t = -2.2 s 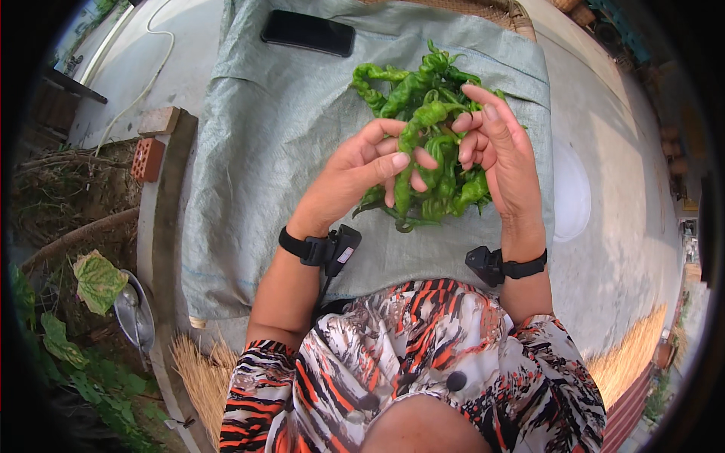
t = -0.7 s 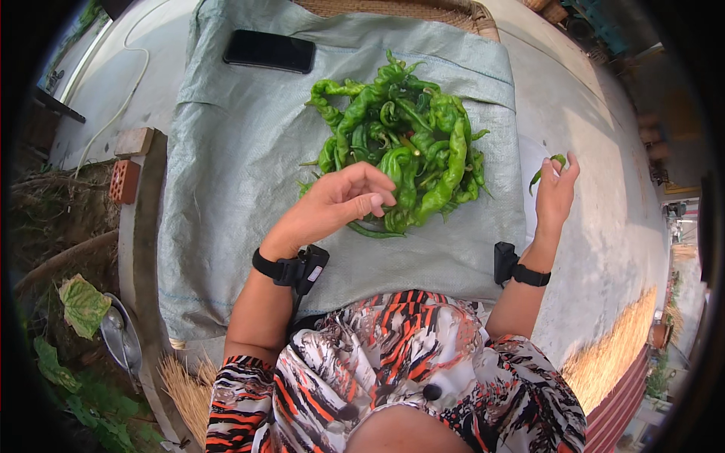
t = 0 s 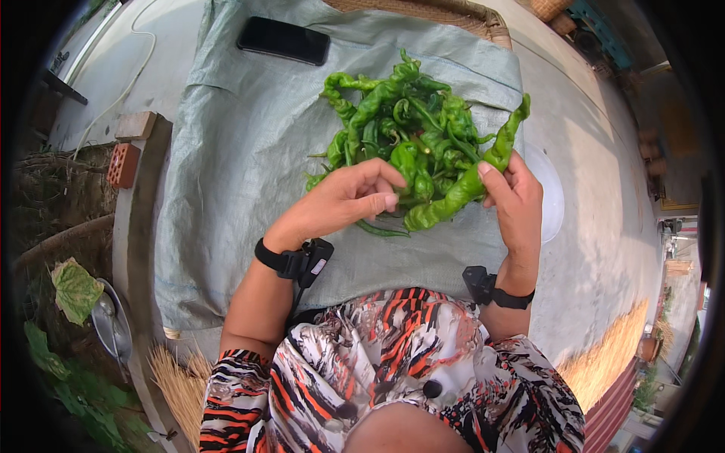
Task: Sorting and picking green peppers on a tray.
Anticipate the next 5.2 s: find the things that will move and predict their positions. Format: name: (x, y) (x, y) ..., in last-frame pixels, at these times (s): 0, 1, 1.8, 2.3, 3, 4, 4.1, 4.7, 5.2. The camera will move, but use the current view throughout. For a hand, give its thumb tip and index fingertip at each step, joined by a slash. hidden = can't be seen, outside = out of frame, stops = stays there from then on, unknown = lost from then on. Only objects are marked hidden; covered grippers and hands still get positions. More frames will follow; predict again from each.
long light green pepper: (473, 179) (521, 169) hidden hidden hidden hidden hidden hidden hidden
short plump green pepper: (410, 168) (410, 168) (410, 168) (418, 184) (555, 174) hidden hidden hidden hidden
broad green pepper: hidden hidden hidden hidden (414, 184) (421, 159) (429, 155) (433, 181) (555, 161)
left hand: (396, 202)/(401, 190) (395, 211)/(403, 197) (392, 204)/(398, 147) (399, 208)/(413, 171) (382, 176)/(385, 147) (400, 201)/(397, 185) (404, 205)/(405, 183) (398, 211)/(399, 211) (357, 161)/(358, 138)
right hand: (485, 164)/(487, 171) (571, 159)/(553, 149) (488, 163)/(482, 141) (450, 162)/(437, 156) (559, 171)/(564, 164) (434, 200)/(427, 180) (438, 197)/(425, 170) (459, 177)/(444, 182) (543, 166)/(558, 165)

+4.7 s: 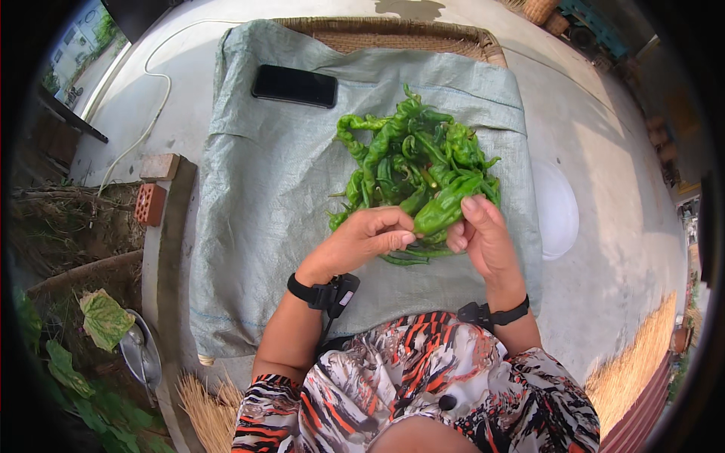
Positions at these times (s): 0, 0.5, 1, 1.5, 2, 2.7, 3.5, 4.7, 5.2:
broad green pepper: (444, 207) (561, 169) hidden hidden hidden hidden hidden hidden hidden
long twisted green pepper: (385, 138) (385, 138) (385, 138) (385, 138) (484, 119) (531, 162) hidden hidden hidden
left hand: (413, 238)/(414, 239) (373, 195)/(372, 174) (388, 200)/(381, 180) (393, 202)/(391, 178) (366, 177)/(363, 153) (357, 172)/(355, 185) (377, 193)/(359, 167) (355, 172)/(347, 156) (371, 144)/(350, 142)
right hand: (466, 201)/(454, 207) (549, 177)/(564, 173) (479, 182)/(482, 157) (433, 136)/(404, 113) (451, 136)/(441, 125) (534, 164)/(517, 160) (367, 152)/(367, 120) (564, 192)/(563, 190) (547, 190)/(549, 178)

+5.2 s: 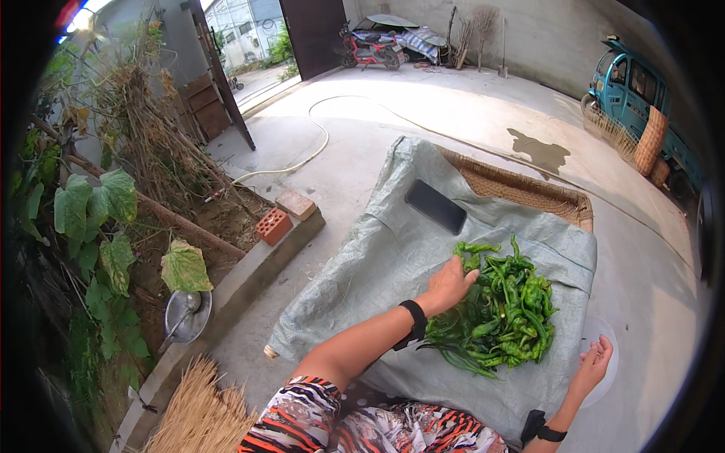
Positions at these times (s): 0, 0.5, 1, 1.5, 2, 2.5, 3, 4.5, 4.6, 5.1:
stubby wrinkled green pepper: (470, 263) (484, 244) (586, 325) hidden hidden hidden hidden hidden hidden hidden
curled light green pepper: (468, 248) (468, 248) (468, 248) (471, 248) (455, 241) (521, 300) (615, 315) hidden hidden hidden
left hand: (475, 272)/(461, 265) (474, 258)/(467, 267) (499, 298)/(499, 292) (475, 274)/(477, 262) (459, 276)/(465, 264) (478, 340)/(500, 342) (473, 315)/(488, 315) (486, 304)/(485, 314) (486, 308)/(484, 316) (490, 318)/(485, 322)
right hand: (595, 346)/(601, 336) (584, 340)/(589, 330) (595, 330)/(595, 322) (589, 345)/(606, 331) (583, 343)/(594, 329) (523, 321)/(519, 310) (602, 331)/(616, 323) (589, 340)/(601, 322) (564, 339)/(574, 324) (549, 328)/(554, 316)

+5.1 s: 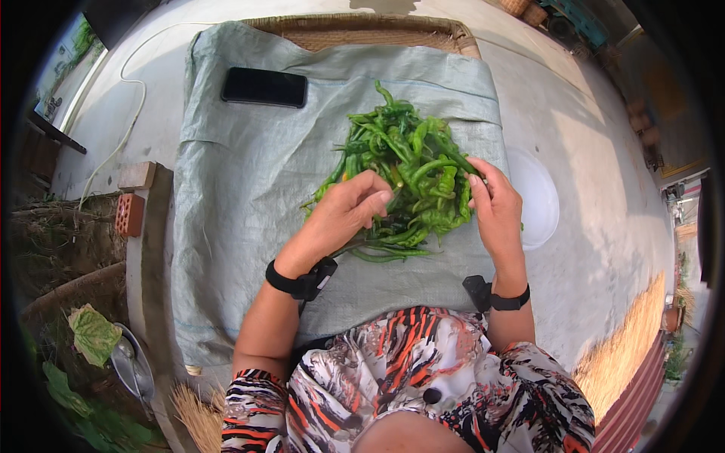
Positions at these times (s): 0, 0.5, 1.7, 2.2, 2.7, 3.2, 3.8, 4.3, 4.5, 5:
smooth slender green pepper: (459, 162) (476, 142) (455, 172) (446, 188) (524, 172) hidden hidden hidden hidden hidden
small dark green pepper: hidden hidden hidden hidden hidden hidden (424, 116) (415, 193) (423, 211) (456, 195)
left hand: (390, 195)/(386, 201) (399, 206)/(392, 211) (408, 208)/(407, 222) (388, 189)/(391, 220) (257, 328)/(365, 281) outside outside (387, 200)/(379, 166) (377, 183)/(367, 171) (393, 198)/(381, 196)
right hand: (472, 180)/(471, 163) (472, 167)/(461, 151) (445, 177)/(443, 166) (447, 191)/(441, 184) (535, 175)/(543, 158) (426, 117)/(413, 93) (422, 123)/(423, 109) (415, 202)/(411, 179) (416, 226)/(413, 202) (466, 209)/(466, 193)

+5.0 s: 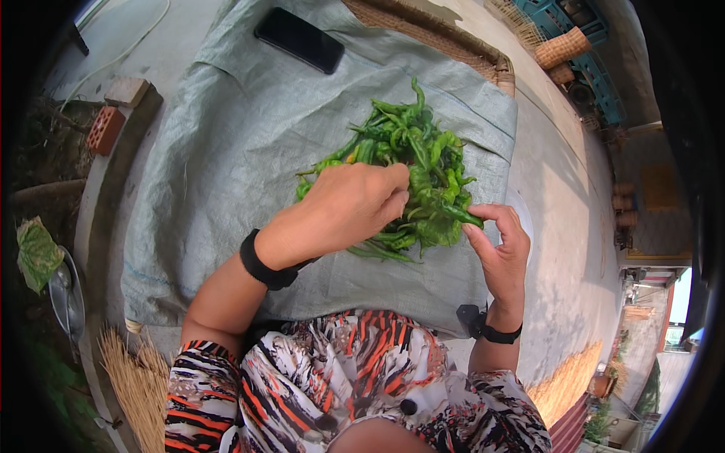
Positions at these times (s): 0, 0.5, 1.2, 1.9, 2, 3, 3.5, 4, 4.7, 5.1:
thin straight green pepper: (417, 148) (417, 148) (411, 184) hidden hidden hidden hidden hidden hidden hidden
crinkled green pepper: hidden hidden hidden hidden hidden hidden (425, 156) (428, 166) (501, 253) hidden
left hand: (405, 197)/(392, 191) (371, 180)/(363, 174) (366, 166)/(381, 123) (365, 171)/(366, 159) (364, 172)/(366, 160) (379, 171)/(380, 138) (399, 171)/(400, 139) (390, 180)/(399, 147) (363, 186)/(372, 156) (376, 186)/(375, 163)
right hand: (465, 229)/(471, 215) (483, 192)/(490, 181) (457, 202)/(459, 213) (530, 239)/(535, 240) (519, 230)/(524, 229) (457, 138)/(444, 131) (480, 180)/(470, 158) (462, 197)/(461, 172) (520, 238)/(532, 222) (459, 203)/(463, 180)

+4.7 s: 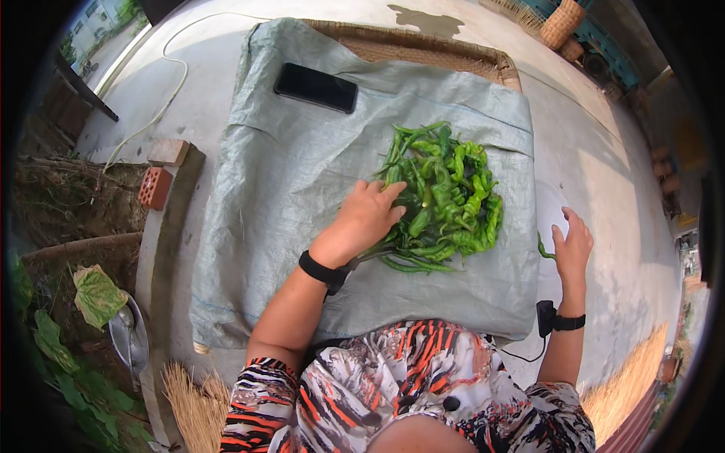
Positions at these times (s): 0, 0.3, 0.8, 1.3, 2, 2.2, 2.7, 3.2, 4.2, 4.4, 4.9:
curved tapered green pepper: (412, 176) (412, 176) (417, 190) (445, 183) hidden hidden hidden hidden hidden hidden hidden
twisted dark green pepper: hidden hidden hidden hidden hidden hidden (438, 177) (510, 192) hidden hidden hidden
brown-tipped green pepper: hidden hidden hidden hidden (440, 188) (440, 188) (440, 188) (440, 188) (440, 188) (461, 186) (439, 186)
left hand: (398, 209)/(401, 181) (409, 207)/(405, 187) (407, 179)/(403, 163) (402, 185)/(398, 170) (393, 199)/(392, 178) (385, 217)/(390, 197) (418, 198)/(404, 155) (403, 210)/(400, 198) (420, 207)/(414, 201) (433, 216)/(424, 212) (433, 235)/(427, 228)
right hand: (559, 229)/(567, 210) (485, 207)/(484, 185) (431, 212)/(430, 182) (473, 211)/(463, 194) (517, 208)/(512, 198) (442, 221)/(438, 198) (427, 192)/(427, 174) (514, 202)/(504, 199) (458, 231)/(468, 228) (471, 218)/(473, 226) (454, 212)/(446, 221)

